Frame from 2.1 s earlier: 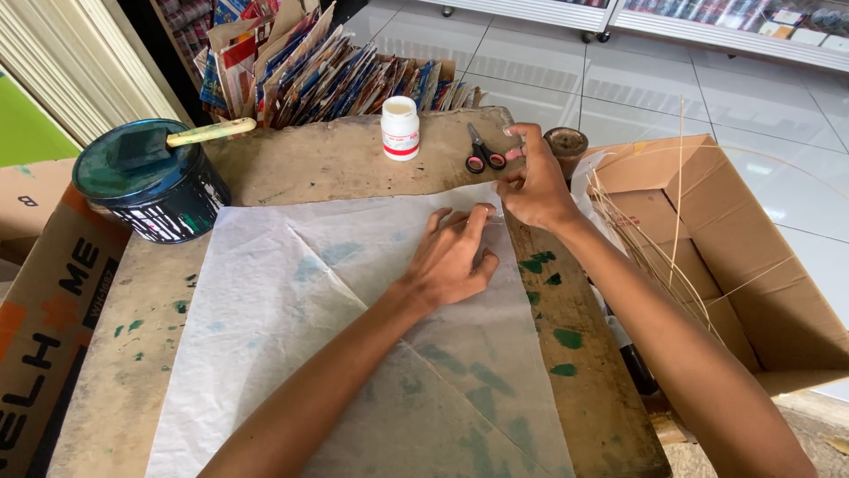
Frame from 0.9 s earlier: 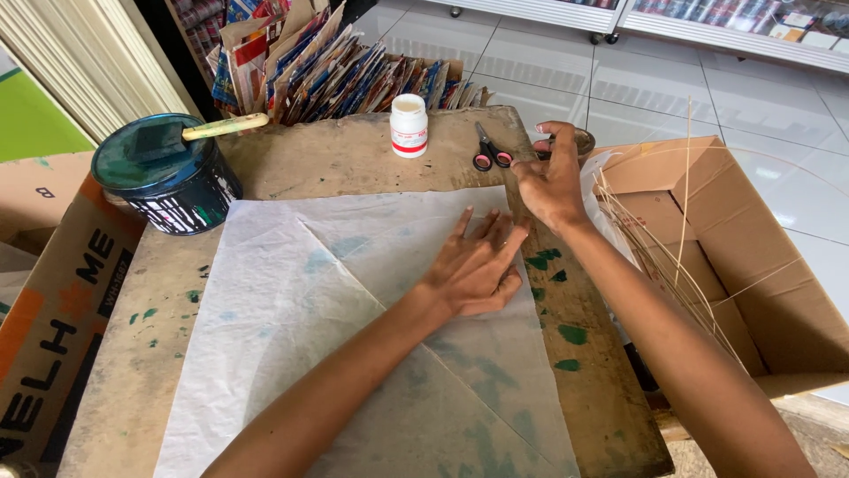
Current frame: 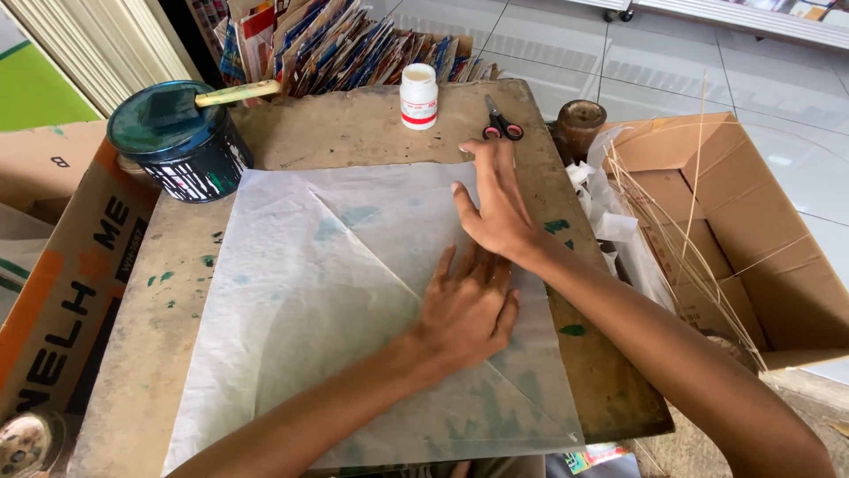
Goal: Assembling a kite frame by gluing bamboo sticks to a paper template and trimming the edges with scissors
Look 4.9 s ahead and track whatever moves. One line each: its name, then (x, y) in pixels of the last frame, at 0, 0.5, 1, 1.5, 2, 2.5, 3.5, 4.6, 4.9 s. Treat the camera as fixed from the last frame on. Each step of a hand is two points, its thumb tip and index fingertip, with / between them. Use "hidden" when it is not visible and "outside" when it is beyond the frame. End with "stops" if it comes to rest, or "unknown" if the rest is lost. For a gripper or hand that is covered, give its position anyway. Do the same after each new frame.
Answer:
left hand: (512, 296)/(505, 252) outside/(572, 416) outside/(577, 441) (496, 447)/(513, 392) (520, 465)/(538, 416) (519, 431)/(551, 405) (390, 282)/(379, 233) (394, 203)/(389, 203) (402, 203)/(399, 206)
right hand: (460, 184)/(462, 146) (434, 219)/(436, 184) (485, 286)/(479, 247) outside outside (631, 464)/(597, 427) (419, 309)/(394, 290) (439, 192)/(408, 165) (451, 191)/(419, 166)

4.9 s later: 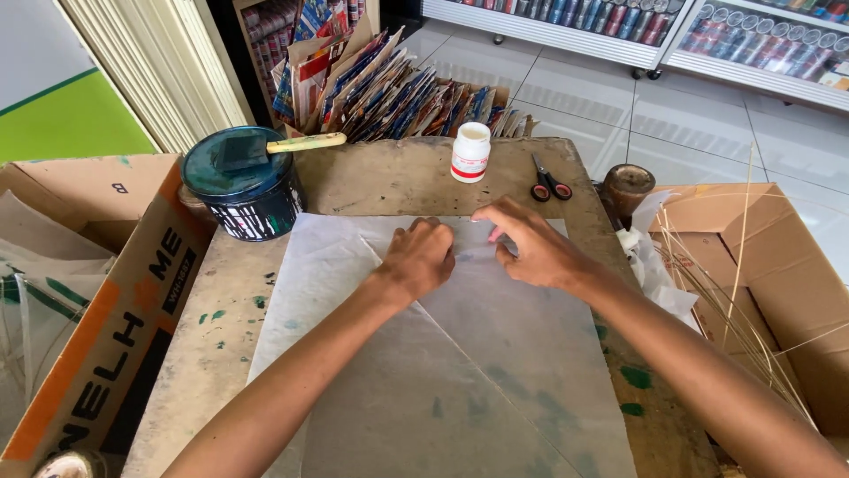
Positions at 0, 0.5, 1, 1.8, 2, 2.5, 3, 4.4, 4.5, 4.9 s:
white paper kite with bamboo frame: (431, 348) (431, 348) (431, 348) (443, 342) (459, 332) (675, 362) (589, 425) (326, 308) (321, 308) (341, 330)
left hand: (447, 255)/(443, 257) (472, 246)/(470, 240) (494, 240)/(497, 244) (497, 212)/(493, 212) (502, 176)/(499, 182) outside outside (109, 91)/(212, 79) (105, 92)/(222, 87) (211, 169)/(280, 167)
right hand: (502, 250)/(472, 223) (503, 246)/(476, 210) (516, 246)/(494, 196) (576, 152)/(599, 108) (631, 116)/(640, 90) (667, 32)/outside (588, 23)/outside (412, 254)/(421, 218) (415, 258)/(418, 222) (416, 272)/(406, 245)

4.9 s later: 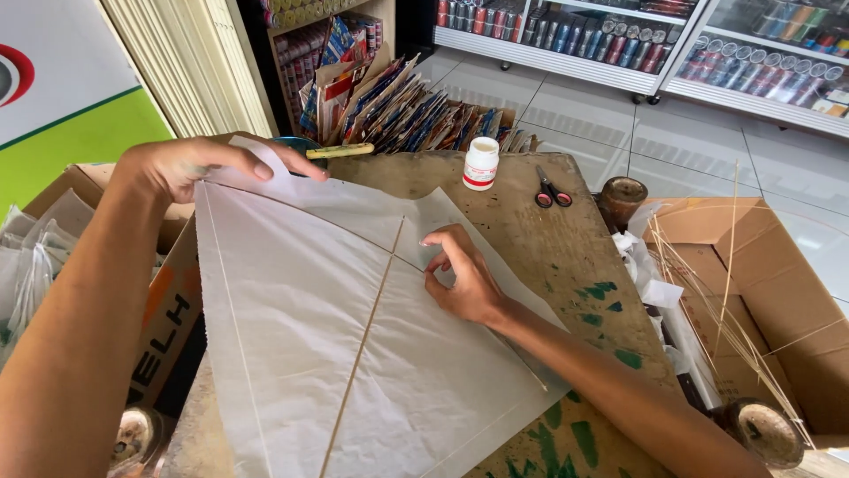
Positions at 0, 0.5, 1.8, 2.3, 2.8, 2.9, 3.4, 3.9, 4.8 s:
white paper kite with bamboo frame: (365, 321) (380, 337) (392, 346) (392, 346) (392, 346) (392, 346) (350, 353) stops
black and red scissors: (549, 190) (549, 190) (543, 189) (540, 188) (552, 211) (554, 214) (547, 216) (608, 343) (617, 344)
left hand: (269, 177)/(320, 178) (351, 253)/(358, 224) (442, 292)/(445, 295) (421, 280)/(434, 282) (405, 287)/(430, 281) (398, 289)/(426, 284) (393, 287)/(400, 289) (537, 306)/(544, 311) (540, 312)/(548, 307)
right hand: (431, 272)/(423, 248) (443, 279)/(432, 246) (546, 195)/(559, 173) (537, 202)/(556, 163) (553, 218)/(559, 178) (558, 221)/(562, 181) (540, 232)/(555, 194) (602, 360)/(601, 302) (610, 357)/(610, 308)

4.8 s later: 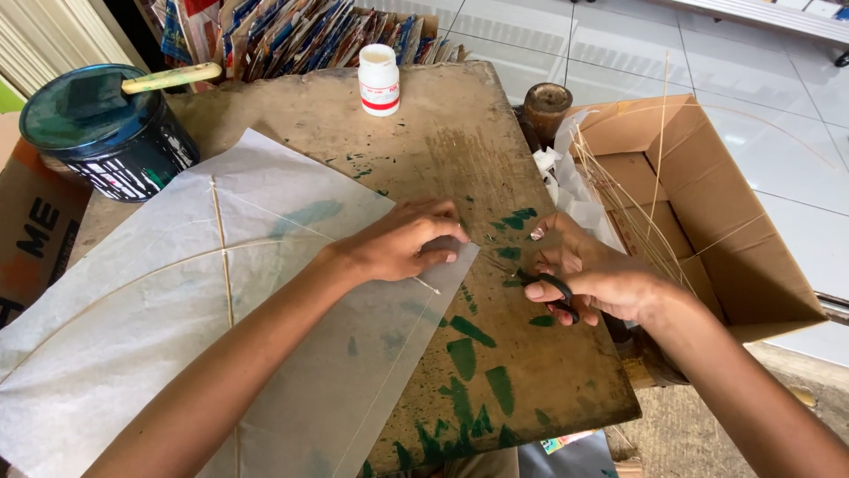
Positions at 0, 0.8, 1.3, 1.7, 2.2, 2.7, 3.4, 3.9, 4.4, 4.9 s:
black and red scissors: (531, 280) (504, 303) (501, 298) (497, 299) (496, 287) (497, 283) (498, 281) (493, 284) (497, 277) (524, 234)
left hand: (452, 252)/(463, 245) (450, 229)/(463, 233) (456, 224)/(476, 218) (462, 224)/(478, 221) (465, 216)/(475, 220) (465, 217)/(475, 222) (460, 218)/(471, 222) (460, 218)/(471, 222) (459, 220)/(472, 221) (465, 198)/(476, 174)
right hand: (524, 296)/(528, 238) (504, 324)/(496, 255) (510, 328)/(500, 250) (507, 329)/(500, 254) (508, 311)/(500, 246) (508, 306)/(497, 242) (513, 317)/(501, 233) (509, 317)/(488, 248) (511, 312)/(492, 241) (530, 269)/(523, 201)

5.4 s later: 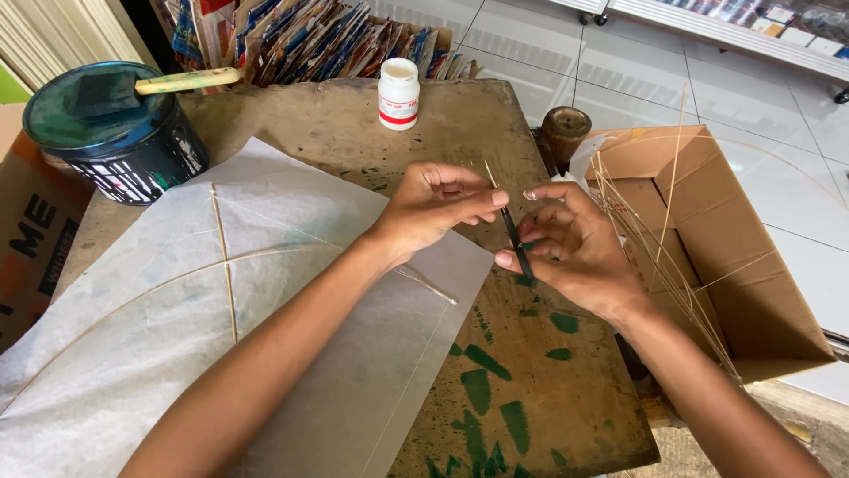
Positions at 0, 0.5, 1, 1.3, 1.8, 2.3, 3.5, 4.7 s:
black and red scissors: (511, 230) (532, 228) (546, 296) (542, 321) (516, 319) (511, 321) (511, 324) (495, 313)
left hand: (506, 200)/(501, 196) (508, 205)/(510, 196) (473, 240)/(473, 242) (476, 237)/(481, 238) (492, 251)/(493, 243) stops
right hand: (504, 263)/(525, 193) (529, 258)/(526, 207) (567, 325)/(526, 259) (551, 345)/(530, 288) (529, 351)/(506, 286) (521, 354)/(505, 292) (527, 362)/(512, 304) (506, 345)/(493, 289)

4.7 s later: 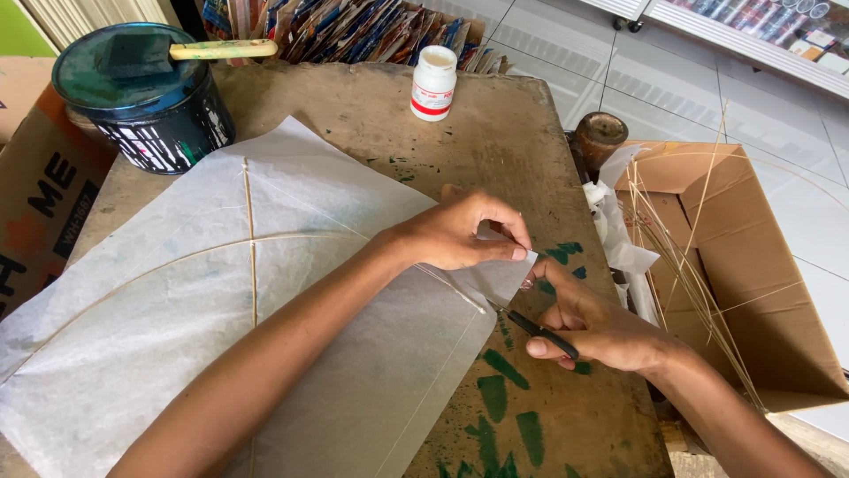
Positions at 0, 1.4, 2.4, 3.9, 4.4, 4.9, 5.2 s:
black and red scissors: (520, 320) (513, 315) (506, 302) (489, 293) (483, 291) stops
left hand: (526, 257)/(529, 253) (529, 255)/(531, 250) (511, 240)/(514, 238) stops
right hand: (531, 354)/(519, 294) (521, 350)/(507, 267) (516, 331)/(499, 261) (498, 328)/(490, 278) (491, 326)/(490, 281) (490, 322)/(493, 284) (488, 318)/(496, 296)

